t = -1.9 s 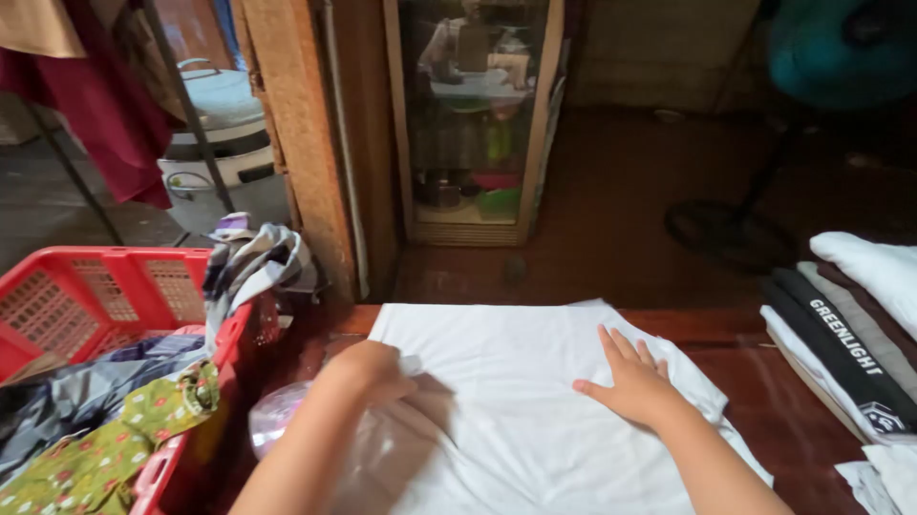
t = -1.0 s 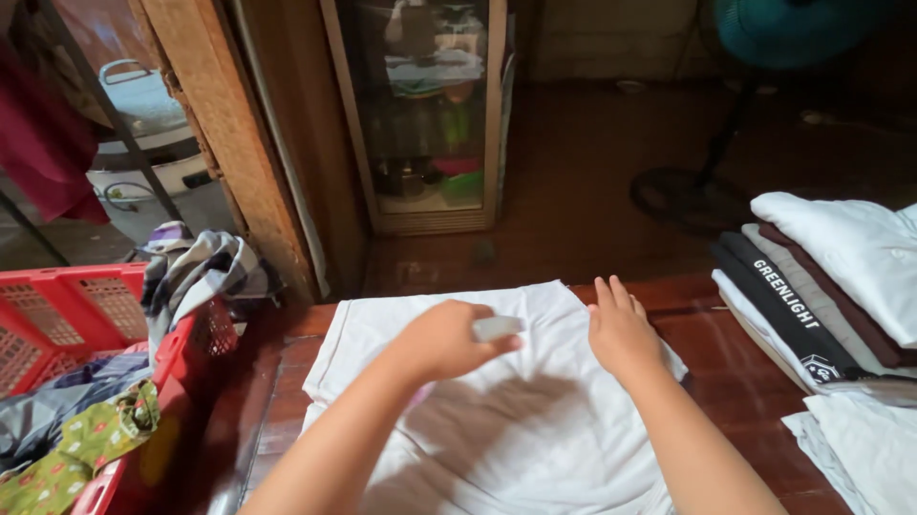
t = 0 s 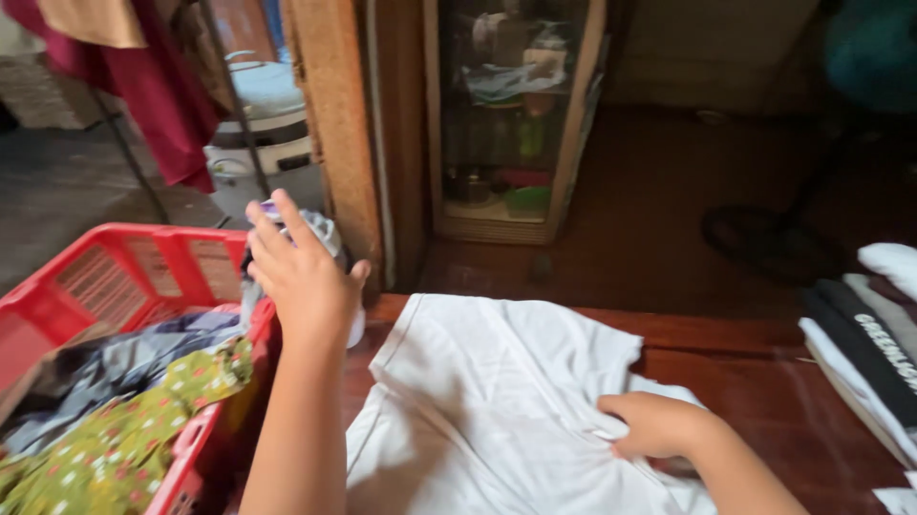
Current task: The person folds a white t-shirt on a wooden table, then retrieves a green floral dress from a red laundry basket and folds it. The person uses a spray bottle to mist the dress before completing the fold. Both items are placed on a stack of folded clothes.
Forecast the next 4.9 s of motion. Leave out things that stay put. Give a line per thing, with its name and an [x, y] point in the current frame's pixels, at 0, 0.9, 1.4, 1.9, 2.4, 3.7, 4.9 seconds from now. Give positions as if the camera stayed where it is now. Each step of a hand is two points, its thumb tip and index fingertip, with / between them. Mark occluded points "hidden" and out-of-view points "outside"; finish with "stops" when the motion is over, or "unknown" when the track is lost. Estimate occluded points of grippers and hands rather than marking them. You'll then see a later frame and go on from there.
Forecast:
white t-shirt: [509, 422] [547, 416] [559, 411] [602, 331] [612, 200] [557, 417] [550, 396]
left hand: [369, 267]/[276, 199] [535, 433]/[516, 441] [447, 313]/[435, 292] [364, 228]/[372, 203] [361, 159]/[358, 133] [455, 326]/[448, 306] [485, 376]/[476, 333]
right hand: [616, 449]/[604, 424] [652, 371]/[681, 356] [712, 334]/[718, 317] outside outside [721, 338]/[727, 318] [607, 391]/[627, 355]

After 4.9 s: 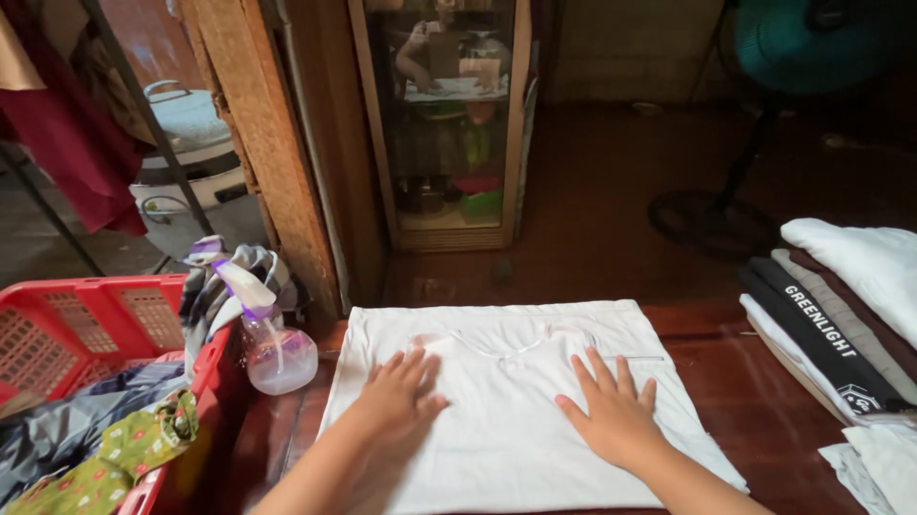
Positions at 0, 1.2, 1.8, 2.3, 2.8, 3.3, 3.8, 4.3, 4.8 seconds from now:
white t-shirt: [509, 408] [515, 405] [531, 309] [533, 298] [519, 379] [532, 391] [480, 292] [508, 336] [489, 364]
left hand: [443, 397]/[432, 354] [365, 447]/[362, 458] [368, 329]/[373, 294] [331, 328]/[362, 295] [349, 449]/[356, 452] [531, 334]/[533, 326] [376, 217]/[367, 215] [384, 227]/[380, 221] [396, 412]/[430, 406]
right hand: [561, 396]/[577, 357] [703, 413]/[690, 392] [738, 267]/[737, 255] [733, 273]/[751, 252] [707, 368]/[725, 355] [545, 325]/[549, 289] [599, 320]/[603, 300] [606, 224]/[608, 198] [584, 408]/[573, 408]

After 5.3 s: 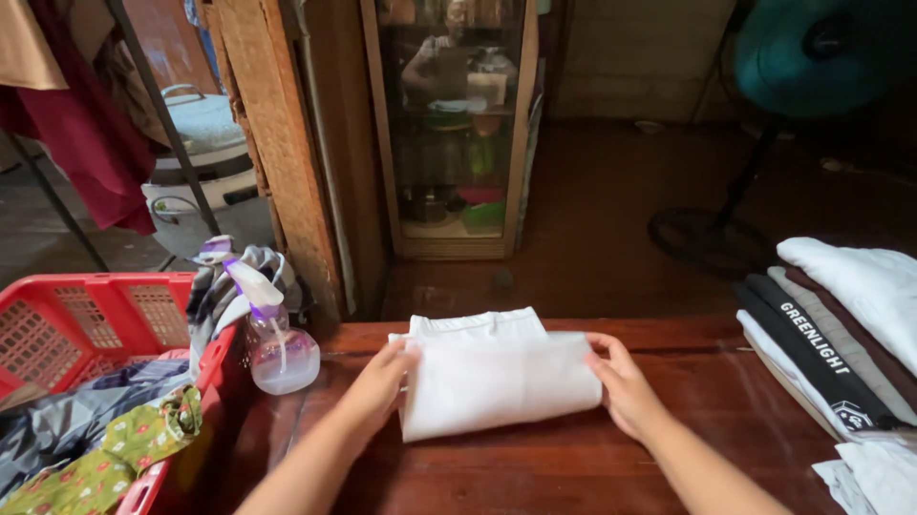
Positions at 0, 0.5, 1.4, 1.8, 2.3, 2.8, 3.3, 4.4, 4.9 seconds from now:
white t-shirt: [497, 375] [499, 383] [495, 390] [528, 392] [768, 429] outside hidden hidden hidden
green floral dress: [115, 455] [115, 455] [115, 455] [115, 455] [115, 455] [115, 455] [115, 455] [301, 488] outside
left hand: [417, 354]/[426, 344] [423, 405]/[445, 350] [524, 404]/[501, 359] [463, 374]/[421, 364] [573, 411]/[540, 350] [878, 463]/[855, 406] [713, 475]/[719, 450] [348, 450]/[332, 420] [363, 315]/[368, 246]
right hand: [590, 353]/[586, 340] [567, 398]/[555, 353] [517, 412]/[523, 360] [559, 379]/[587, 343] [720, 410]/[676, 335] outside [826, 501]/[801, 465] [425, 331]/[415, 318] [433, 323]/[427, 304]

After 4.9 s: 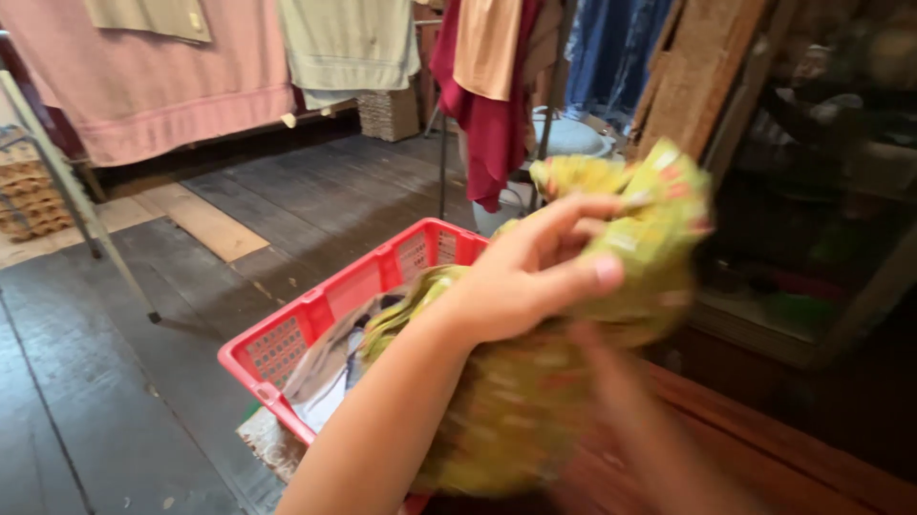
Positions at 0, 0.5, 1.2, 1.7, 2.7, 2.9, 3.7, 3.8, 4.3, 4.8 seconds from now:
green floral dress: [552, 343] [620, 402] [640, 424] [680, 437] [699, 419] [726, 416] [804, 486] [815, 483] [737, 422] [767, 453]
left hand: [604, 269]/[618, 216] [618, 459]/[603, 405] [684, 386]/[685, 371] [732, 488]/[703, 408] [569, 373]/[562, 328] [580, 347]/[569, 326] [743, 493]/[766, 498] [769, 486]/[803, 486] [669, 412]/[658, 408] outside/[682, 478]
right hand: [615, 321]/[612, 303] [909, 337]/[877, 312] [690, 432]/[705, 411] [695, 425]/[692, 425] [754, 449]/[784, 401] [853, 434]/[861, 421] [708, 395]/[723, 381] [688, 405]/[700, 379] [865, 384]/[807, 365] [763, 473]/[777, 450]

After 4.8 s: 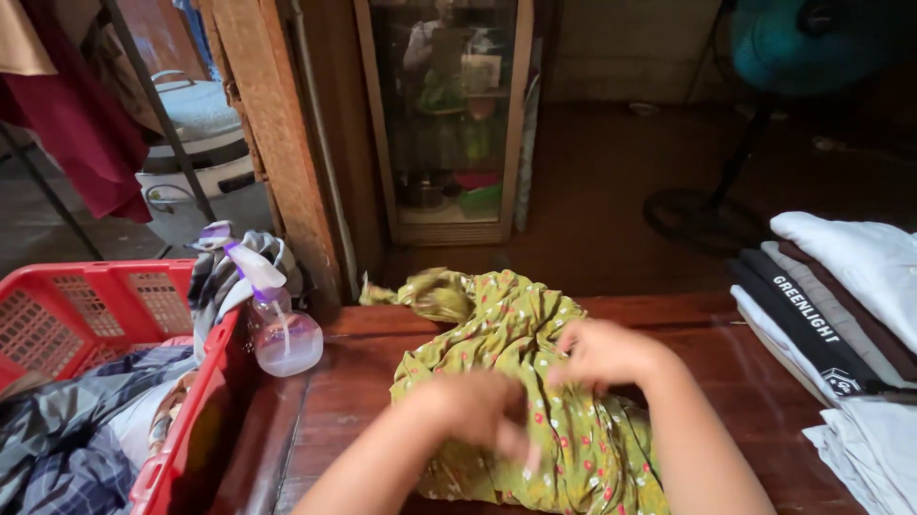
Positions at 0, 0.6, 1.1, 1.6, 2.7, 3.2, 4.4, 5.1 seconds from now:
green floral dress: [516, 393] [517, 346] [497, 373] [496, 368] [514, 378] [510, 355] [476, 405] [480, 395]
left hand: [508, 455]/[495, 417] [481, 372]/[465, 347] [438, 356]/[421, 344] [486, 397]/[472, 365] [330, 361]/[368, 360] [500, 381]/[488, 353] [419, 325]/[395, 310] [455, 344]/[455, 340]
right hand: [549, 384]/[559, 356] [582, 314]/[572, 309] [604, 308]/[613, 292] [556, 327]/[537, 334] [625, 302]/[635, 290] [584, 310]/[569, 309] [539, 391]/[539, 398] [529, 334]/[529, 339]

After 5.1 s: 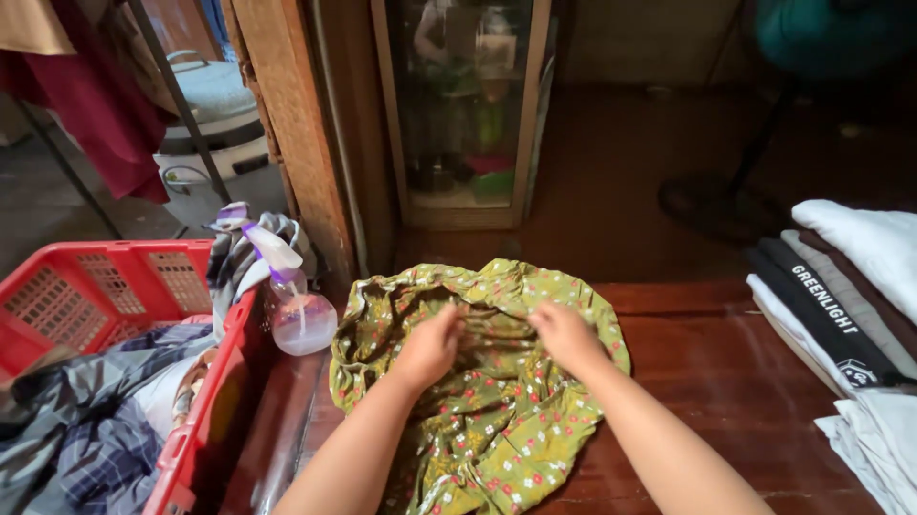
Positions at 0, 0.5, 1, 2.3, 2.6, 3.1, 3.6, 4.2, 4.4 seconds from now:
green floral dress: [487, 379] [512, 385] [497, 367] [494, 389] [510, 376] [527, 371] [517, 369] [483, 313] [496, 316]
left hand: [462, 328]/[463, 324] [460, 468]/[490, 448] [446, 387]/[438, 380] [500, 369]/[482, 318] [437, 335]/[437, 330] [416, 393]/[410, 363] [476, 400]/[486, 317] [356, 273]/[359, 280] [390, 277]/[394, 287]
right hand: [537, 320]/[537, 325] [602, 313]/[589, 289] [529, 330]/[525, 328] [532, 308]/[548, 306] [586, 291]/[586, 293] [635, 325]/[629, 311] [536, 428]/[506, 324] [630, 296]/[614, 289] [635, 292]/[615, 277]

